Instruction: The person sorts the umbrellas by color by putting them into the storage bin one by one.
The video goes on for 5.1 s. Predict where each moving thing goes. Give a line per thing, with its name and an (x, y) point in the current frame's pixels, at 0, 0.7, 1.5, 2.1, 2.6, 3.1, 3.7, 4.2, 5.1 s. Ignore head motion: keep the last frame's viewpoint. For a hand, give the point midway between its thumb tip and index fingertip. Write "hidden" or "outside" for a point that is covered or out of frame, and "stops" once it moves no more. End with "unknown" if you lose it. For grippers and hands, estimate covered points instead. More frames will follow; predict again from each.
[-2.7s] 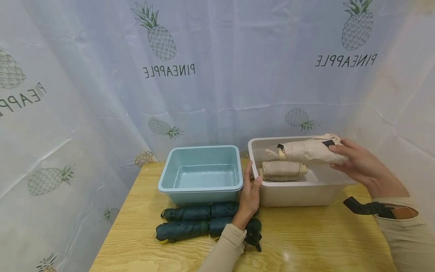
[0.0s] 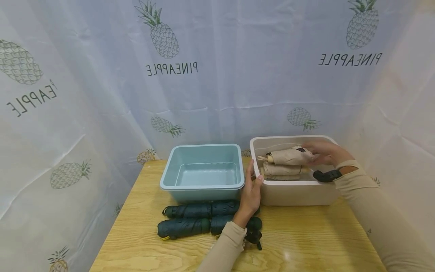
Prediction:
dark green folded umbrella: (226, 224) (226, 224) (226, 224) (226, 224) (226, 224) (226, 224) (226, 224) (236, 219) (233, 218)
left hand: (257, 169) (257, 169) (256, 169) (259, 187) (223, 185) (168, 172) (160, 174) stops
right hand: (307, 145) (309, 139) (298, 159) (296, 183) (267, 207) (256, 215) (256, 223) (254, 229) (253, 223)

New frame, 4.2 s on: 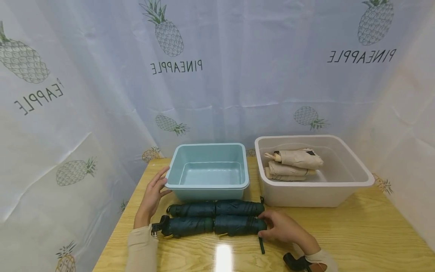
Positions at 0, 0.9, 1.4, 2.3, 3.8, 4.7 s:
dark green folded umbrella: (239, 224) (237, 223) (235, 222) (236, 222) (233, 195) (227, 167)
right hand: (258, 230) (257, 223) (254, 217) (254, 216) (255, 191) (248, 163)

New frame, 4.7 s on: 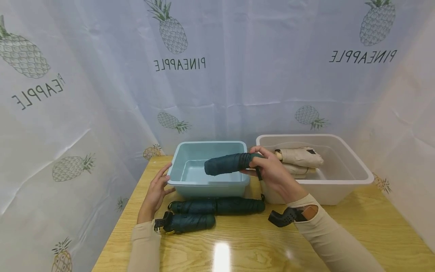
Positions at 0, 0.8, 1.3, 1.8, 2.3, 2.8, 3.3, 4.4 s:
dark green folded umbrella: (232, 163) (220, 154) (216, 157) (215, 161) (214, 165) (216, 165) (216, 169) (216, 169)
right hand: (251, 160) (235, 150) (226, 149) (221, 153) (219, 156) (224, 154) (221, 151) (250, 191)

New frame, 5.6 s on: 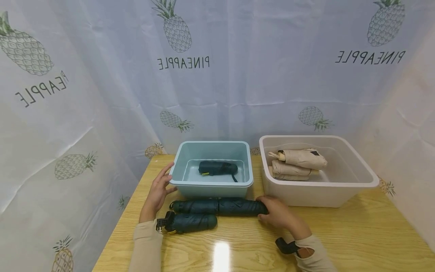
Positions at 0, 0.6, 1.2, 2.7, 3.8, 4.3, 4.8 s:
dark green folded umbrella: (243, 207) (242, 209) (242, 209) (237, 191) (221, 161) (215, 153) (214, 153)
right hand: (258, 211) (258, 217) (256, 210) (253, 193) (235, 160) (226, 151) (224, 148)

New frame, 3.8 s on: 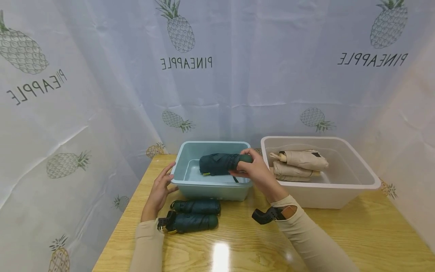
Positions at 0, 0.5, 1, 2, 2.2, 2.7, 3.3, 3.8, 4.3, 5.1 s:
dark green folded umbrella: (225, 162) (219, 154) (217, 154) (220, 157) (220, 158) (225, 159) stops
right hand: (239, 162) (229, 152) (227, 149) (228, 150) (230, 151) (230, 149) (219, 175) (214, 210) (213, 222) (207, 229)

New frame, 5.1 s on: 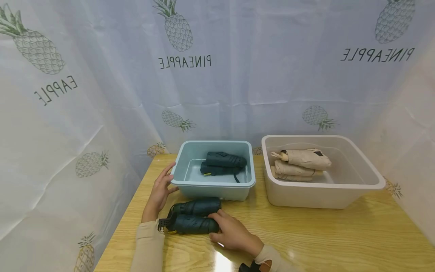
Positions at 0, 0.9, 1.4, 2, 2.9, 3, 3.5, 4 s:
dark green folded umbrella: (195, 224) (197, 227) (201, 222) (213, 218) (212, 208) (213, 206) (215, 200) (216, 188)
right hand: (207, 230) (209, 234) (214, 224) (220, 214) (227, 205) (228, 203) (234, 197) (235, 186)

